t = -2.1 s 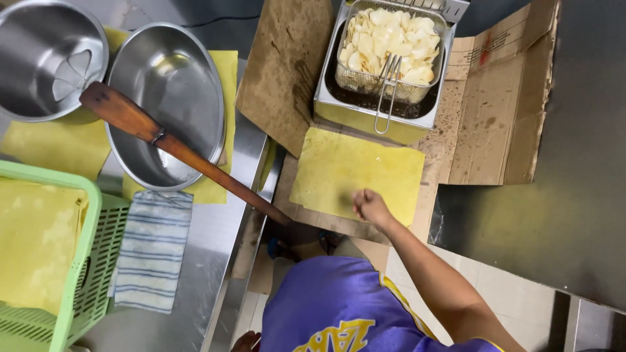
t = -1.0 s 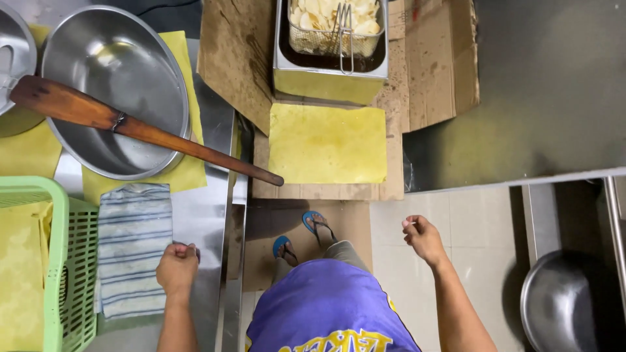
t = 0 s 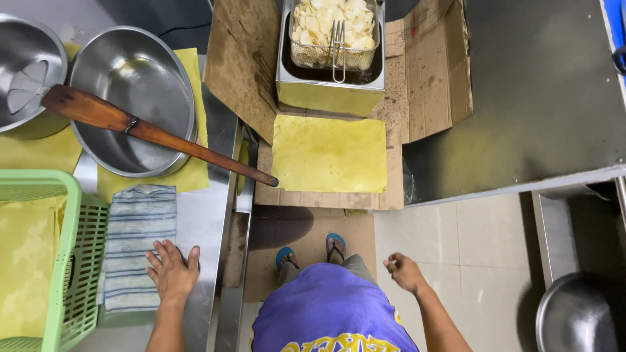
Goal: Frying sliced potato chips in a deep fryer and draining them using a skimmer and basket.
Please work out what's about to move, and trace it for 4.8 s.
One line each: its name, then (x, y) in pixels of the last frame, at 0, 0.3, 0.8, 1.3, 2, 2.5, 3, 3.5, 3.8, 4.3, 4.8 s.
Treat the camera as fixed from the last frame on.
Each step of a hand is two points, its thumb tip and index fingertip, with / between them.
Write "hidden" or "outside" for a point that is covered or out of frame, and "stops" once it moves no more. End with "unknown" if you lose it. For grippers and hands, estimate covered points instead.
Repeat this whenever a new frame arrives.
left hand: (194, 247)/(164, 242) (208, 255)/(175, 248) (205, 260)/(174, 247) (202, 264)/(175, 246) (197, 279)/(174, 259) (197, 275)/(174, 258) (242, 274)/(247, 280) outside (295, 343)/(295, 347) (258, 303)/(249, 304) (213, 253)/(205, 244)
right hand: (384, 261)/(388, 262) (395, 281)/(397, 287) (385, 258)/(385, 263) (371, 276)/(373, 283) (362, 275)/(366, 277) (360, 267)/(365, 268) (383, 241)/(386, 243) (384, 231)/(386, 233) (384, 240)/(387, 241) (374, 244)/(377, 246) (365, 263)/(368, 266)

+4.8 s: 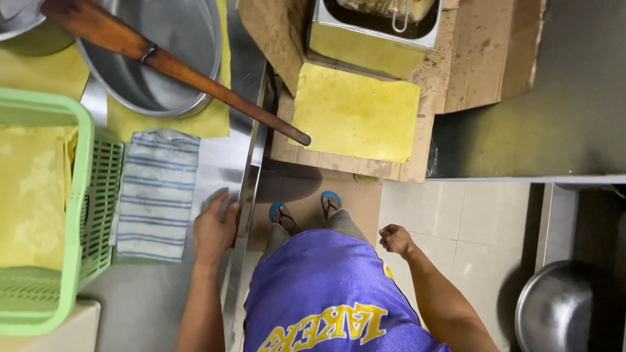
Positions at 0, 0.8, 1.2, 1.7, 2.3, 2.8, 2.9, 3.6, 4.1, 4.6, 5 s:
large stained cardboard sheet with date stamp: hidden hidden hidden (260, 215) (260, 215) (260, 215) (260, 218) (255, 213) (273, 220) (267, 224) (266, 218)
left hand: (234, 204)/(225, 194) (236, 220)/(218, 203) (278, 257)/(269, 244) (294, 270)/(287, 266) (269, 246)/(266, 248) (248, 232)/(246, 236) (243, 228)/(245, 231) (205, 233)/(207, 238) (229, 256)/(231, 259) (253, 269)/(255, 271) (248, 264)/(245, 264)
right hand: (379, 230)/(380, 234) (369, 229)/(369, 232) (370, 229)/(366, 227) (376, 282)/(372, 282) (341, 288)/(338, 288) (326, 280)/(324, 280) (324, 279)/(322, 279) (320, 278)/(318, 278) (321, 279)/(320, 280) (322, 278)/(320, 279) (328, 275)/(325, 276)

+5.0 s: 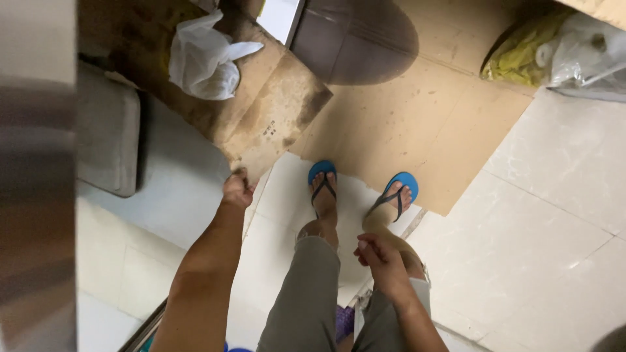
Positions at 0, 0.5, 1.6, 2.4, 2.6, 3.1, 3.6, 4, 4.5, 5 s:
large stained cardboard sheet with date stamp: (243, 93) (228, 58) (210, 73) (196, 78) (189, 76) (206, 79) (196, 97) (199, 97) (184, 86) (190, 101)
oil-stained cardboard piece with red tape and print: hidden hidden hidden hidden hidden hidden hidden hidden (151, 142) (204, 250)
left hand: (246, 168)/(243, 166) (227, 109)/(225, 105) (224, 111)/(224, 112) (154, 96)/(168, 89) (148, 93)/(156, 81) (152, 87)/(161, 88) (99, 107)/(112, 103) (162, 139)/(157, 136) (179, 145)/(168, 140) (177, 308)/(182, 293)
right hand: (364, 242)/(358, 239) (372, 225)/(366, 219) (362, 223)/(355, 217) (351, 224)/(343, 221) (350, 224)/(343, 221) (344, 225)/(338, 222) (344, 226)/(338, 223) (247, 156)/(253, 139) (210, 134)/(204, 124) (255, 161)/(272, 127)

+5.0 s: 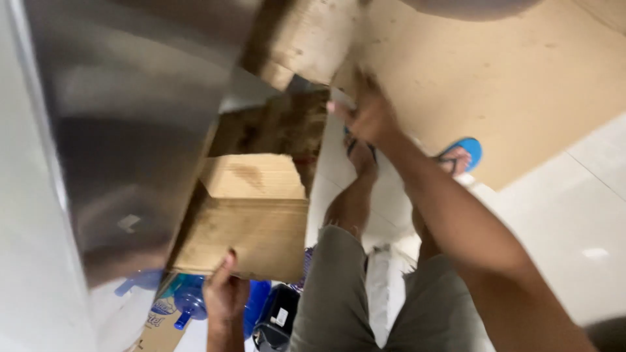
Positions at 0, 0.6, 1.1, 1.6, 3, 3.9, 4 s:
oil-stained cardboard piece with red tape and print: (256, 196) (417, 171) (505, 48) outside stops
left hand: (230, 254)/(230, 236) (345, 273)/(343, 270) (366, 261)/(365, 265) (366, 258)/(366, 258) (333, 290)/(327, 276) (325, 285)/(316, 273) (328, 273)/(317, 261)
right hand: (331, 104)/(357, 63) (468, 220)/(471, 206) (569, 62)/(594, 51) (443, 195)/(450, 180) (598, 351)/(602, 325) outside outside

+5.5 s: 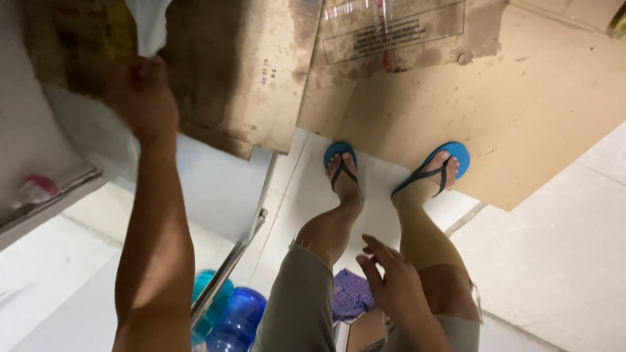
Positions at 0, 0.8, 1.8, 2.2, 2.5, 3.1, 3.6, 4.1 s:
large stained cardboard sheet with date stamp: (215, 73) (215, 73) (257, 96) (263, 94) (271, 104) stops
white plastic bag: (149, 22) (127, 142) (209, 78) (230, 79) (214, 87) (206, 100) stops
left hand: (155, 61)/(158, 68) outside/(9, 160) (213, 117)/(212, 114) (232, 116)/(234, 119) (196, 146)/(192, 148) (248, 210)/(251, 205) outside outside
right hand: (362, 261)/(364, 239) (356, 256)/(358, 237) (349, 250)/(352, 234) (346, 254)/(349, 237) (340, 260)/(344, 243) (385, 303)/(387, 286) outside outside

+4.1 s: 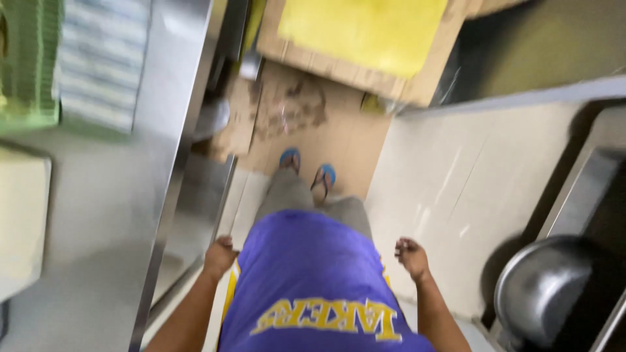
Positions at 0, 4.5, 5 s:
right hand: (399, 235)/(399, 235) outside outside

